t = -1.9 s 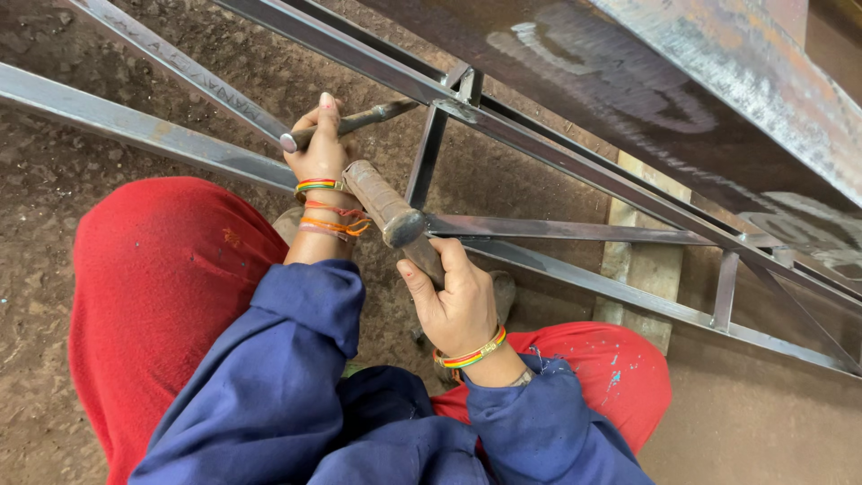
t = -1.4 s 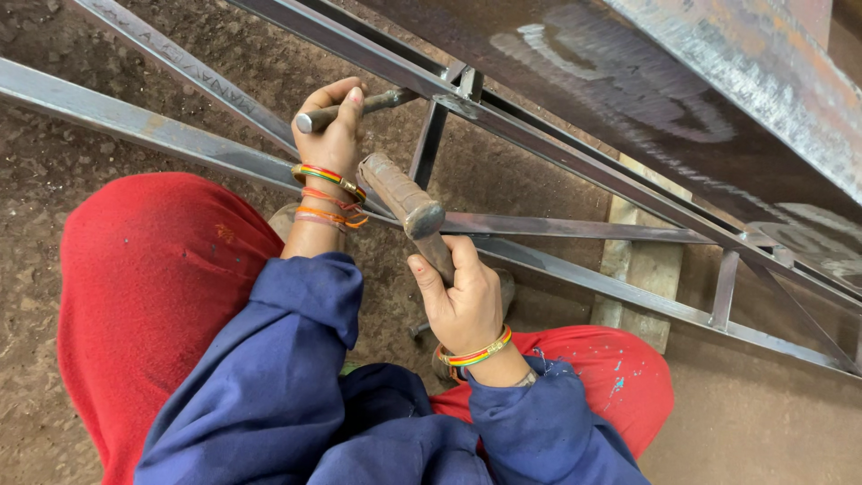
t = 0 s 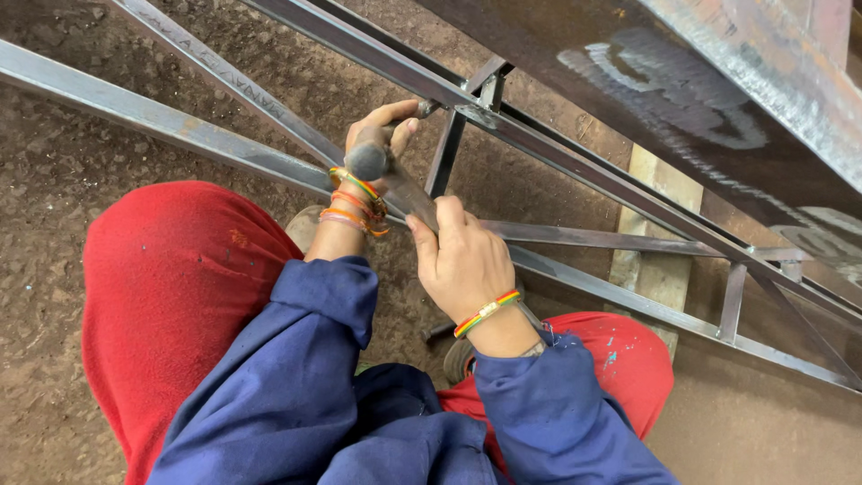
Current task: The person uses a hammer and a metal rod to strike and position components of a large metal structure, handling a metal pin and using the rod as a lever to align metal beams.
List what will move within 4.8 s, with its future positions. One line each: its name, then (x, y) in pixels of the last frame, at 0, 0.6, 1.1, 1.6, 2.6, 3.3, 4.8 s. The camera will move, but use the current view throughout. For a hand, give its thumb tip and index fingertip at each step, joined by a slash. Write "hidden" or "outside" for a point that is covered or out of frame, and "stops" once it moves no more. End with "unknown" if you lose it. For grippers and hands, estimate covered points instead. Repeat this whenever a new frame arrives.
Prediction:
metal hammer: (408, 197) (402, 222) (385, 243) (412, 240) (441, 248) (448, 234) (441, 243)
metal chisel rod: (397, 125) (390, 124) (396, 126) (390, 145) (399, 139) (409, 139) (401, 144)
left hand: (416, 122)/(414, 102) (394, 126)/(400, 110) (410, 121)/(402, 100) (412, 129)/(413, 142) (387, 124)/(396, 123) (419, 141)/(415, 129) (412, 142)/(401, 126)
right hand: (408, 224)/(434, 214) (404, 253)/(427, 237) (386, 265)/(414, 237) (403, 265)/(428, 241) (432, 270)/(448, 258) (439, 257)/(462, 249) (419, 256)/(448, 246)

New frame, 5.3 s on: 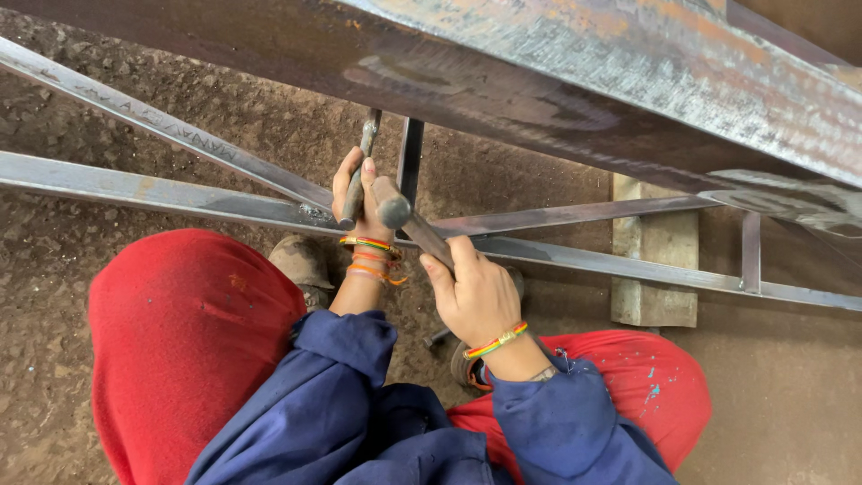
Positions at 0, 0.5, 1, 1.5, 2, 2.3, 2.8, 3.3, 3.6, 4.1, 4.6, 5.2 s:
metal hammer: (428, 240) (424, 274) (408, 308) (432, 247) (448, 260) (462, 296) (463, 331) (487, 324) stops
metal chisel rod: (361, 164) (371, 159) (370, 161) (372, 160) (364, 176) (335, 163) (322, 191) (353, 271) (386, 301) (448, 308) (550, 319) (562, 301)
left hand: (365, 160)/(353, 147) (367, 164)/(362, 151) (377, 151)/(368, 141) (379, 155)/(369, 147) (373, 168)/(363, 157) (321, 158)/(320, 153) (300, 183)/(304, 179) (323, 283)/(326, 274) (389, 307)/(388, 299) (455, 388)/(479, 356) unknown
right hand: (421, 259)/(442, 252) (417, 293)/(436, 272) (403, 302)/(430, 276) (421, 265)/(449, 260) (447, 279)/(470, 278) (455, 307)/(478, 303) (439, 327)/(444, 316) (400, 294)/(386, 300) (415, 297)/(392, 312) (442, 291)/(435, 297) (538, 308)/(536, 314) (558, 304)/(536, 290)

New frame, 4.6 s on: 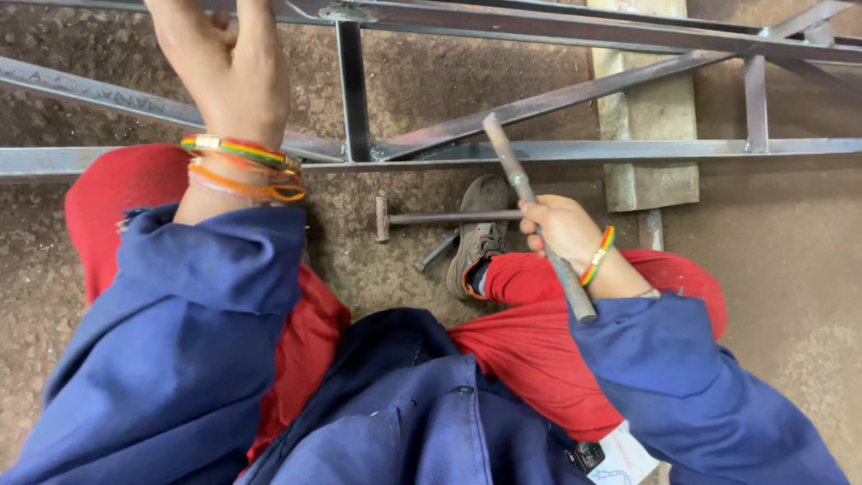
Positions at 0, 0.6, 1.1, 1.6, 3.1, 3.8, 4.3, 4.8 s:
metal chisel rod: (536, 216) (547, 193) (517, 157) (506, 118) (458, 101) (522, 134) (514, 140) (505, 143)
right hand: (522, 206)/(521, 214) (541, 196)/(518, 188) (535, 145)/(493, 142) (541, 80)/(528, 111) (487, 37)/(488, 82) (601, 109)/(580, 116) (591, 127)/(577, 127) (579, 118)/(564, 123)

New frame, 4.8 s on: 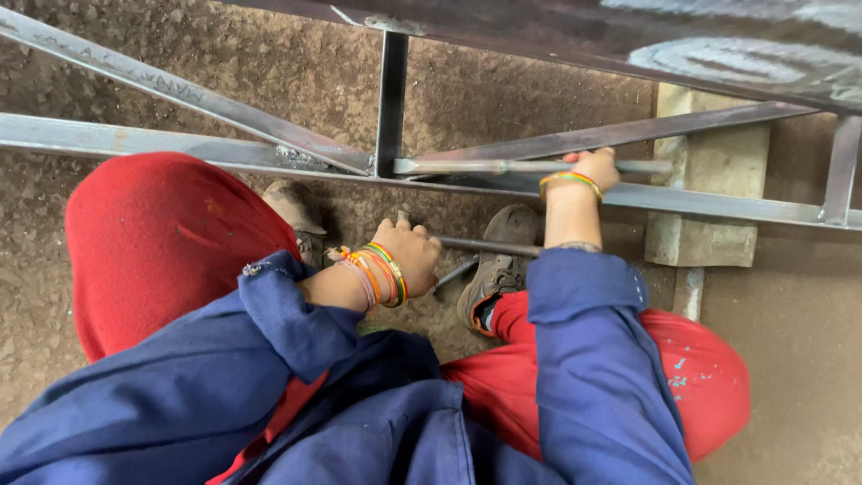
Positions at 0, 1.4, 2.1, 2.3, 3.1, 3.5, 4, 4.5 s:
metal chisel rod: (533, 167) (572, 169) (535, 168) (568, 170) (539, 162) (514, 153) (525, 165) (505, 155)
left hand: (435, 287)/(427, 254) (431, 280)/(426, 254) (358, 217)/(347, 168) (356, 223)/(347, 170) (360, 235)/(348, 170) (361, 238)/(345, 173) (363, 238)/(345, 168) (368, 245)/(351, 173)
right hand: (613, 151)/(597, 154) (639, 149)/(621, 154) (611, 156)/(593, 157) (632, 153)/(617, 159) (602, 131)/(583, 139) (540, 112)/(517, 149) (555, 110)/(525, 162) (531, 108)/(508, 157)

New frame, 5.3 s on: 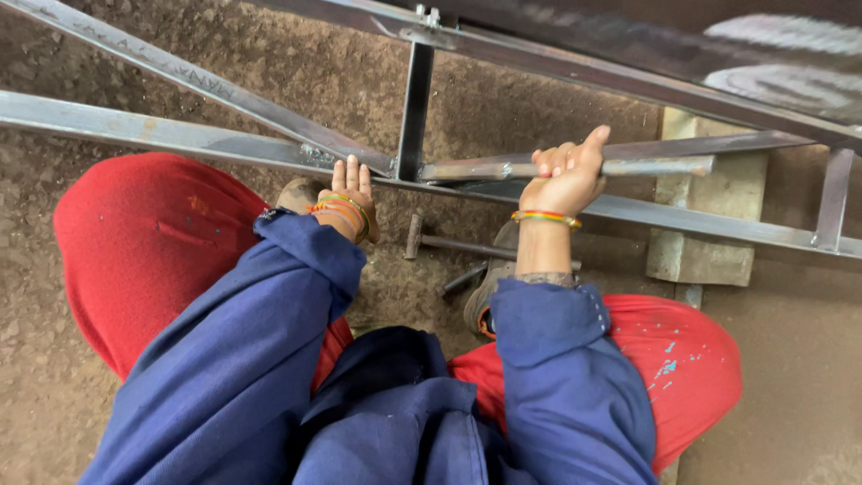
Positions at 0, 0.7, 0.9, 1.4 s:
metal chisel rod: (566, 168) (563, 179) (558, 185) (588, 182)
right hand: (612, 137)/(579, 176) (625, 156)/(594, 185) (612, 158)/(586, 188) (634, 161)/(608, 189)

